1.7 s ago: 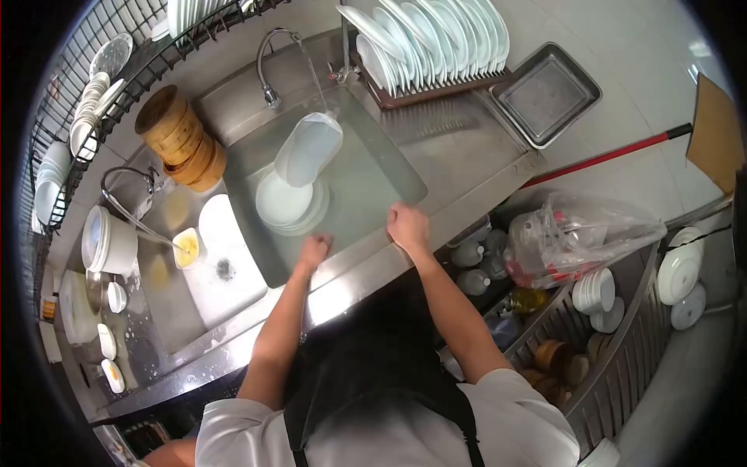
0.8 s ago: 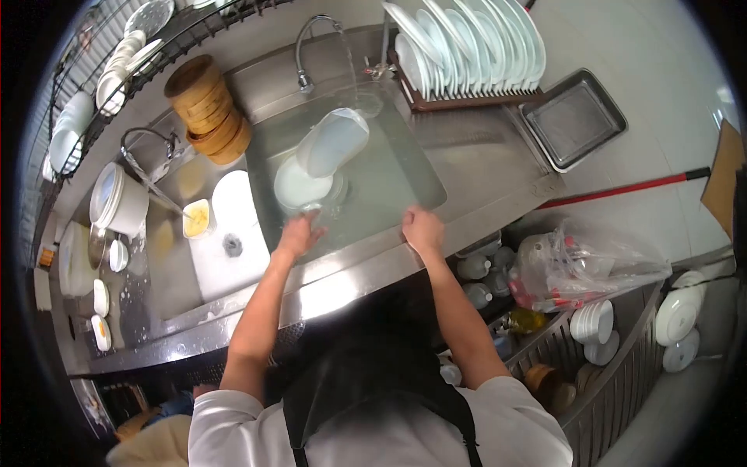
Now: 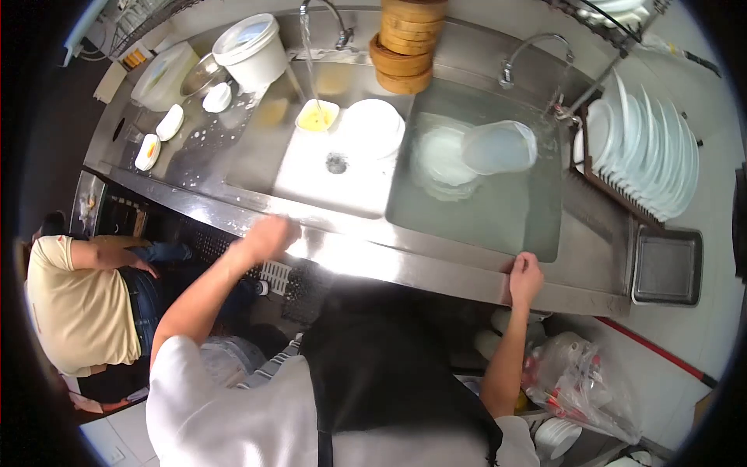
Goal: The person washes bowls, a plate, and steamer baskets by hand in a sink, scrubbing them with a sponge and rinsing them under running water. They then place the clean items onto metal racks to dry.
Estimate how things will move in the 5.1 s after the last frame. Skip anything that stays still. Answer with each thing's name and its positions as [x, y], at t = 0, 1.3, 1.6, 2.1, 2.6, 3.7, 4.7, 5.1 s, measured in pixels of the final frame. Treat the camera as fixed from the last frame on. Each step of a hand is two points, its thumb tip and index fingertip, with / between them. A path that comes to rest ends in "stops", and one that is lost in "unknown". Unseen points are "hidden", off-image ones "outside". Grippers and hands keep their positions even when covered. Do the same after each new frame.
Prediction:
white square dish: [148, 152] [148, 152] [148, 152] [148, 152] [147, 149] [158, 155] [161, 173] [211, 164]
white square dish: [170, 123] [170, 123] [170, 123] [170, 123] [170, 123] [175, 122] [168, 162] [224, 153]
tiny white sauce cup: [152, 148] [152, 148] [152, 148] [152, 148] hidden [150, 151] [149, 158] [184, 145]
left hand: [292, 240]/[289, 239] [215, 342]/[216, 344] [199, 320]/[201, 322] [150, 190]/[152, 184] [162, 154]/[157, 139] [151, 153]/[151, 147] [149, 148]/[154, 151] [186, 134]/[192, 139]
right hand: [523, 258]/[525, 257] [376, 164]/[387, 162] [320, 150]/[322, 151] [215, 167]/[216, 166] [213, 160]/[213, 160] [177, 121]/[185, 123] [173, 158]/[184, 153] [229, 149]/[239, 143]

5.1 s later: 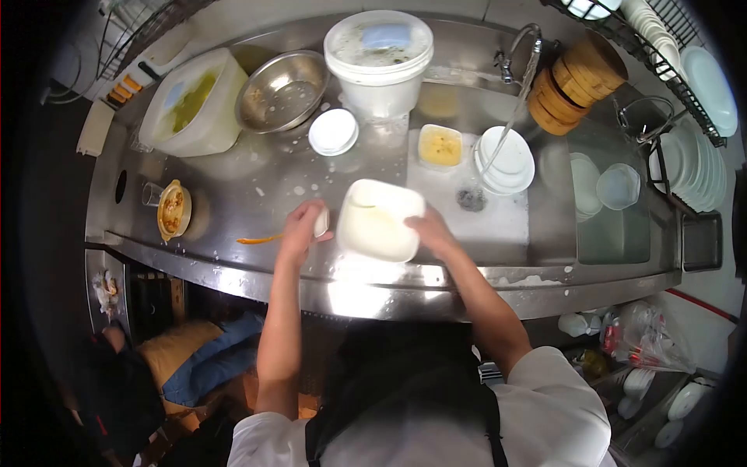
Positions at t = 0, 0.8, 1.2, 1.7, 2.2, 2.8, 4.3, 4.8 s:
white square dish: [382, 219] [443, 139] stops
tiny white sauce cup: [320, 222] [474, 155] [480, 160] [478, 168] [474, 172] [478, 159] hidden hidden
small clear drinking glass: [152, 195] [152, 195] [152, 195] [152, 195] [152, 195] [152, 195] [150, 196] [148, 152]
left hand: [319, 203]/[326, 208] [481, 166]/[467, 149] [484, 174]/[474, 149] [450, 186]/[447, 177] [260, 223]/[236, 240] [421, 197]/[400, 175] [154, 197]/[152, 195] [162, 175]/[162, 182]
right hand: [409, 218]/[409, 204] [474, 159]/[463, 160] [481, 163]/[476, 161] [479, 170]/[474, 168] [473, 175]/[468, 174] [478, 162]/[475, 161] [266, 221]/[264, 197] [265, 219]/[266, 195]

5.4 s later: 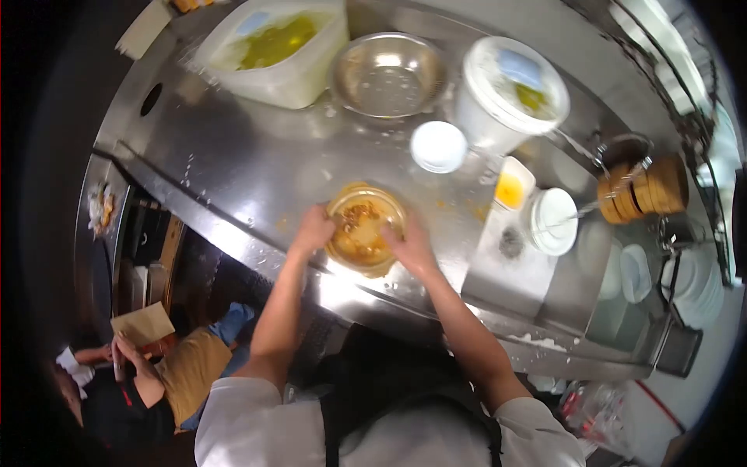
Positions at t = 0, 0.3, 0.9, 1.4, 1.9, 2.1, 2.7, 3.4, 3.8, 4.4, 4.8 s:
tan clay bowl with handles: [364, 229] [522, 250] [570, 230] [549, 227] [562, 214] [564, 212] [581, 254] [586, 261] [590, 257] [587, 248] [584, 263]
blue and green sponge: [519, 67] [519, 67] [519, 67] [520, 66] [542, 68] [552, 69] [556, 263] [531, 253] [536, 248] [534, 248] [529, 249]
left hand: [339, 218]/[341, 211] [485, 243]/[480, 226] [535, 97]/[525, 68] [535, 96]/[542, 70] [529, 101]/[529, 82] [566, 87]/[564, 66] [553, 264]/[564, 254] [546, 254]/[535, 247] [551, 253]/[542, 243] [546, 251]/[528, 248] [550, 264]/[552, 252]
right hand: [390, 229]/[402, 212] [525, 266]/[519, 252] [558, 239]/[558, 234] [545, 236]/[540, 228] [559, 219]/[557, 216] [557, 218]/[554, 217] [571, 259]/[576, 251] [584, 265]/[594, 248] [578, 267]/[589, 252] [579, 255]/[584, 242] [578, 256]/[573, 253]

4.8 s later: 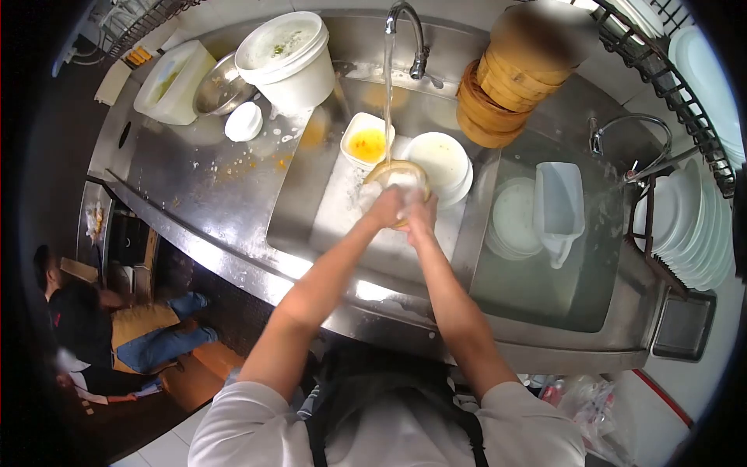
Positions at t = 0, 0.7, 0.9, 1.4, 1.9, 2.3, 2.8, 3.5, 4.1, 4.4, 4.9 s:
tan clay bowl with handles: [397, 190] [402, 178] [402, 188] [381, 206] [410, 188] [424, 186] [518, 188] [543, 245] [642, 171] [599, 290] [549, 462]
blue and green sponge: [377, 198] [376, 204] [362, 177] [403, 162] [384, 183] [375, 181] [458, 194] [292, 34] [268, 50] stops
chrome faucet lever: [434, 81] [434, 81] [434, 81] [434, 81] [434, 81] [434, 81] [434, 81] [434, 81] [409, 76] hidden hidden
left hand: [397, 209]/[402, 196] [389, 203]/[371, 197] [370, 198]/[364, 181] [404, 181]/[410, 166] [390, 210]/[386, 204] [380, 180]/[377, 178] [465, 174]/[477, 181] [288, 25]/[269, 28] [400, 61]/[408, 59] [382, 199]/[385, 197] [527, 265]/[529, 261]
right hand: [420, 191]/[425, 192] [413, 192]/[431, 176] [416, 203]/[427, 187] [406, 204]/[410, 186] [423, 185]/[426, 182] [434, 203]/[442, 189] [518, 202]/[515, 196] [545, 254]/[538, 253] [620, 209]/[642, 213] [583, 291]/[589, 275] [532, 454]/[537, 447]

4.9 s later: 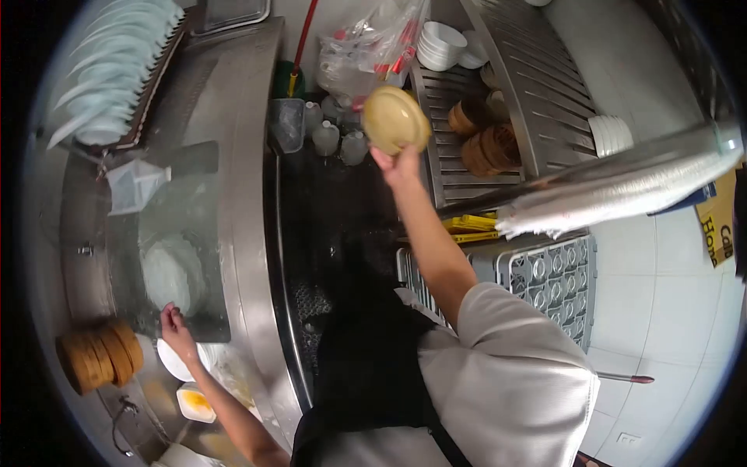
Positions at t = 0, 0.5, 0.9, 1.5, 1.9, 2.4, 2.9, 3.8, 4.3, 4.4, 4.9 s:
translucent plastic scoop jug: [137, 186] [137, 186] [137, 186] [137, 186] [137, 186] [157, 191] [168, 251] [220, 445] outside outside [174, 265]
tan clay bowl with handles: [394, 120] [494, 87] [503, 104] [500, 101] [486, 87] hidden hidden hidden hidden hidden hidden
left hand: [173, 311]/[172, 305] [274, 170]/[241, 152] [273, 173]/[241, 155] [269, 178]/[236, 158] [262, 178]/[227, 160] [260, 372]/[239, 373] [292, 462]/outside [238, 463]/outside outside outside outside
right hand: [398, 140]/[392, 132] [497, 96]/[487, 96] [508, 105]/[504, 107] [507, 98]/[501, 98] [431, 46]/[431, 49] [171, 190]/[171, 177] [171, 246]/[160, 247] [205, 449]/[202, 451] outside outside [151, 278]/[147, 270]

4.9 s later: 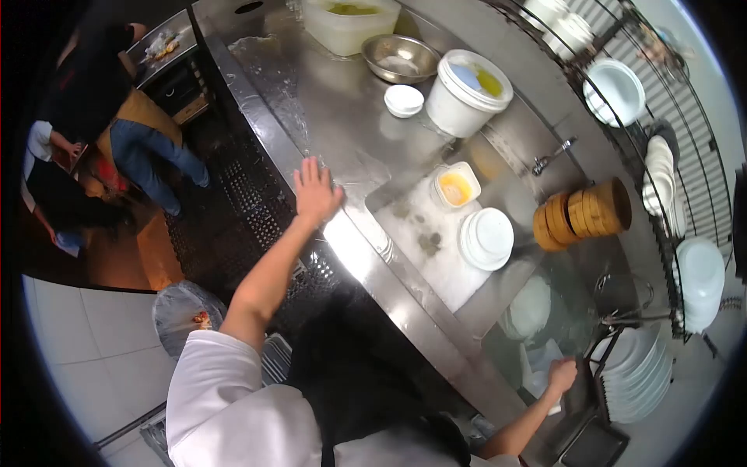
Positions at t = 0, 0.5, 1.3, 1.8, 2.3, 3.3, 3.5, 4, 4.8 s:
translucent plastic scoop jug: [544, 370] [537, 304] [561, 344] [594, 291] stops
blue and green sponge: [465, 76] [465, 76] [465, 76] [465, 76] [465, 76] [475, 77] [487, 56] [479, 120] [464, 201]
small round white bowl: [404, 99] [404, 99] [404, 99] [405, 106] [475, 174] [497, 230] [513, 227] [492, 212] [477, 213]
short stack of small white bowls: [403, 105] [403, 105] [403, 105] [403, 114] [466, 193] [490, 237] stops
chrome faucet lever: [537, 160] [537, 160] [537, 160] [539, 164] [538, 172] [537, 186] stops
left hand: [338, 187]/[322, 164] [381, 237]/[380, 220] [381, 131]/[372, 127] [397, 109]/[396, 113] [471, 164]/[466, 161] [479, 82]/[483, 73] [496, 58]/[493, 52] [475, 214]/[484, 209] [468, 205]/[470, 194]
right hand: [560, 361]/[564, 362] [566, 285]/[563, 294] [557, 354]/[567, 352] [534, 156]/[544, 160] [479, 177]/[474, 177] [506, 240]/[506, 244] [519, 238]/[524, 239] [499, 217]/[496, 215] [474, 224]/[476, 221]

